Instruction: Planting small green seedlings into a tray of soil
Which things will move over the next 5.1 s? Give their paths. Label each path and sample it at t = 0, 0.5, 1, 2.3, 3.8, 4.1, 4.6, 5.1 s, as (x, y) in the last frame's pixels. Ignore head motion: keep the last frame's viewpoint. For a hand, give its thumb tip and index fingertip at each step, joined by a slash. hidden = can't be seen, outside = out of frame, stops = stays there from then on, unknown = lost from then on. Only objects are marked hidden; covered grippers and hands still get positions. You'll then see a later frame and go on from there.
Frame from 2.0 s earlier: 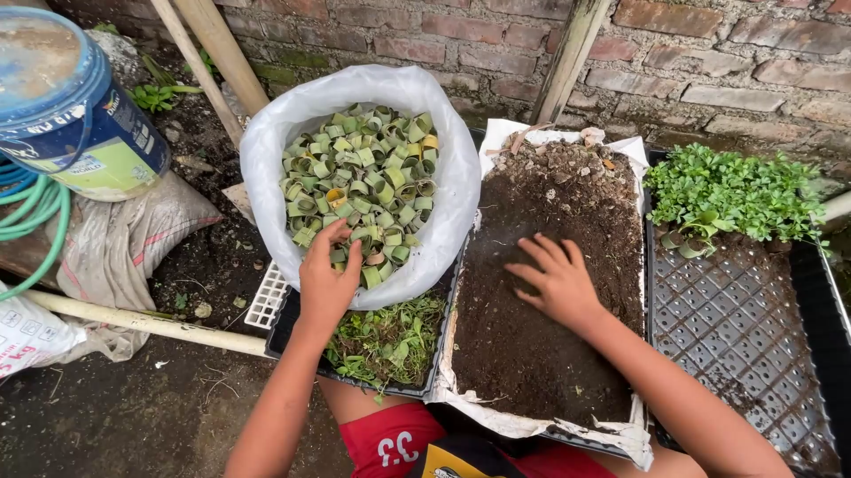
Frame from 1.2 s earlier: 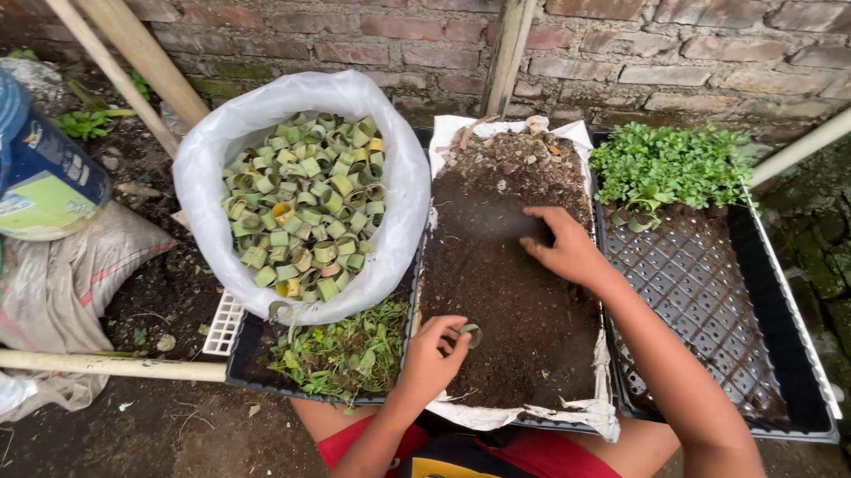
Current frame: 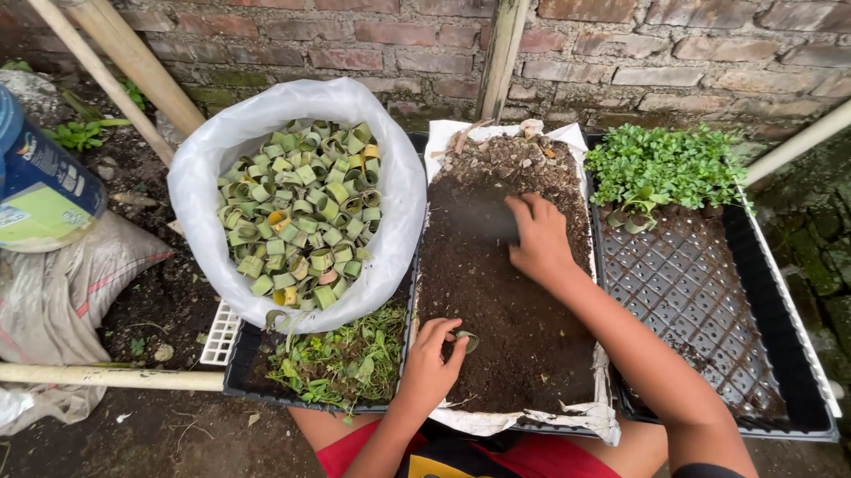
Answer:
left hand: (465, 341)/(462, 322) (461, 337)/(462, 322) (465, 342)/(466, 327) (461, 344)/(463, 333) (449, 337)/(449, 324) stops
right hand: (517, 246)/(511, 197) (480, 327)/(482, 313) (497, 239)/(497, 212) (487, 323)/(506, 332) (514, 222)/(516, 237) (479, 242)/(472, 232) (480, 338)/(489, 330) (486, 317)/(495, 309)

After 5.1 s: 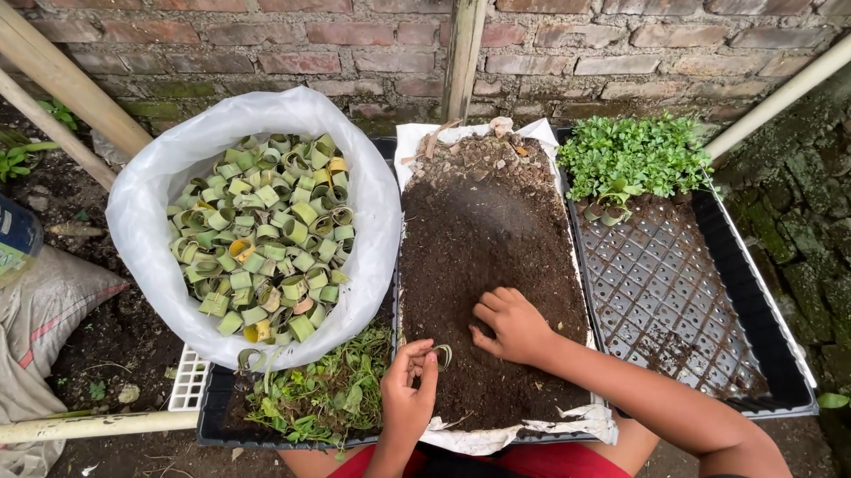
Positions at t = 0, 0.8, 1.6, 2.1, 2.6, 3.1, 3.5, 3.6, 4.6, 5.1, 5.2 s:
right hand: (473, 330)/(481, 319) (470, 336)/(481, 328) (481, 298)/(481, 262) (478, 361)/(468, 328) (499, 276)/(440, 276) (471, 252)/(454, 225) (464, 369)/(457, 345) (477, 364)/(480, 346) (452, 294)/(447, 259) (468, 348)/(486, 343) (466, 300)/(482, 299)

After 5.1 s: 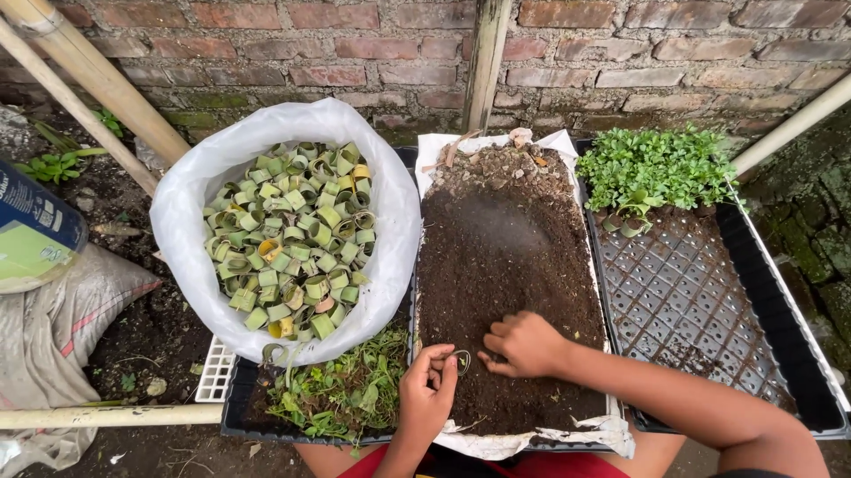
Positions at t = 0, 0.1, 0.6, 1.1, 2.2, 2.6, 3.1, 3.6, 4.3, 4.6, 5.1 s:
small rolled leaf ring pot: (460, 361) (460, 363) (461, 362) (462, 361) (460, 359) (481, 358) (505, 341) (490, 325) (487, 331) stops
left hand: (454, 363)/(456, 351) (454, 363)/(456, 351) (453, 363)/(455, 351) (455, 361)/(458, 349) (454, 360)/(457, 349) (479, 358)/(480, 350) (507, 325)/(499, 314) (497, 334)/(496, 306) (499, 347)/(494, 291) (494, 336)/(489, 289) (501, 333)/(490, 284)
right hand: (483, 353)/(501, 350) (483, 306)/(499, 305) (500, 264)/(527, 222) (531, 310)/(507, 295) (486, 353)/(477, 329) (504, 319)/(518, 327) (499, 226)/(508, 201) (514, 294)/(533, 307) (527, 257)/(525, 288) stops

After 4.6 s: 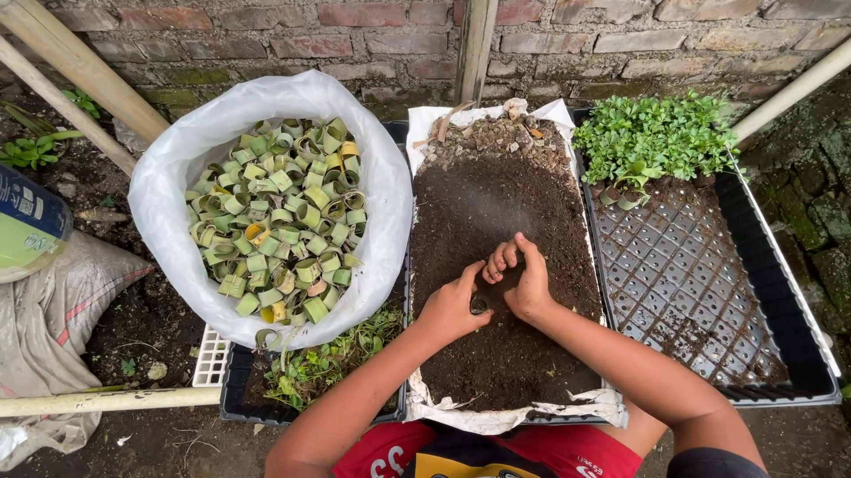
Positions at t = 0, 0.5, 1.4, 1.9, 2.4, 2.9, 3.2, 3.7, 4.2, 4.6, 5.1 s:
small rolled leaf ring pot: (477, 305) (475, 302) (485, 294) (487, 300) (481, 282) (480, 286) (484, 291) (483, 301) (480, 302) (485, 301) (477, 303)
left hand: (487, 312)/(481, 265) (493, 309)/(482, 260) (476, 286)/(485, 273) (486, 296)/(490, 292) (470, 283)/(473, 266) (473, 285)/(479, 277) (481, 293)/(482, 265) (485, 301)/(487, 280) (494, 312)/(490, 285) (490, 315)/(482, 267) (484, 312)/(478, 267)
right hand: (518, 233)/(514, 266) (520, 235)/(512, 267) (529, 230)/(518, 262) (510, 229)/(507, 256) (481, 291)/(485, 264) (487, 295)/(487, 279) (490, 297)/(490, 283) (504, 321)/(503, 296) (502, 276)/(508, 284) (517, 239)/(510, 265) (500, 239)/(501, 272)

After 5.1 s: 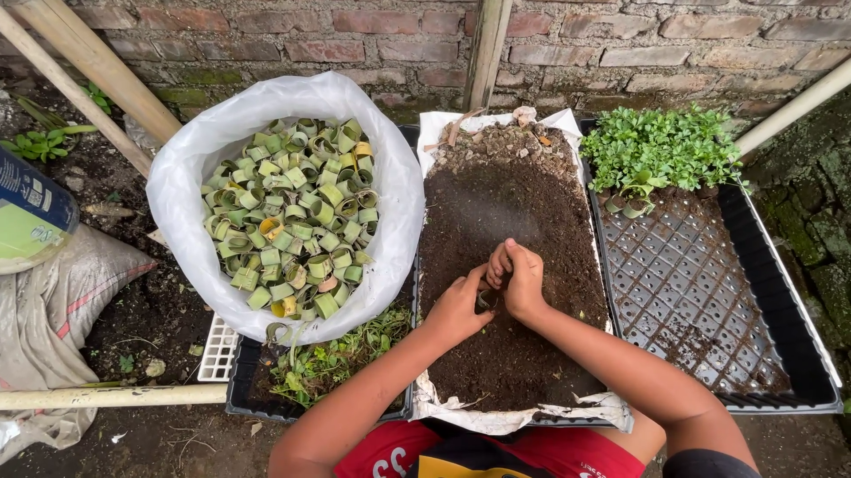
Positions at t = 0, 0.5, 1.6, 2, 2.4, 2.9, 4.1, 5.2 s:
small green seedling: hidden hidden hidden hidden (378, 345) (394, 325) (418, 335) (465, 269)
left hand: (491, 311)/(486, 266) (489, 308)/(479, 268) (470, 267)/(498, 271) (373, 334)/(383, 323) (379, 359)/(373, 328) (391, 342)/(393, 325) (431, 356)/(401, 301) (481, 276)/(459, 255)
right hand: (509, 238)/(510, 271) (506, 237)/(509, 272) (483, 312)/(475, 269) (523, 342)/(504, 326) (517, 342)/(503, 332) (438, 359)/(428, 332) (435, 348)/(420, 344) (496, 285)/(489, 275)

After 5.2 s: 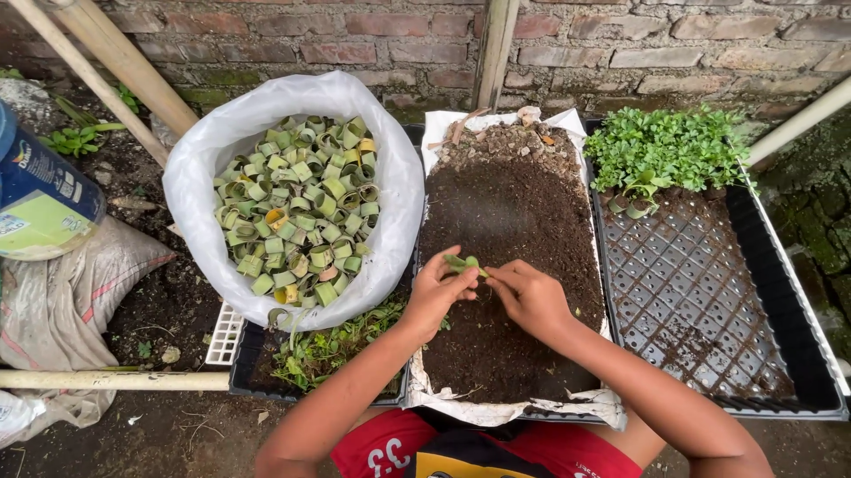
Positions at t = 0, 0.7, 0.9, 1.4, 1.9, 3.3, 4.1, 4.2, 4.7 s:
small green seedling: (463, 264) (459, 271) (463, 264) (484, 279) (476, 275) (478, 275) (478, 277) (477, 279) (486, 292)
left hand: (478, 271)/(458, 251) (474, 273)/(477, 264) (472, 269)/(477, 262) (486, 286)/(489, 285) (481, 283)/(485, 277) (484, 287)/(483, 274) (484, 288)/(483, 274) (485, 292)/(485, 276) (487, 305)/(493, 280)
right hand: (493, 280)/(487, 271) (487, 284)/(485, 281) (501, 314)/(507, 264) (524, 302)/(519, 285) (516, 277)/(506, 265) (520, 316)/(521, 288) (501, 296)/(488, 288) (498, 295)/(484, 288) (508, 318)/(505, 293)

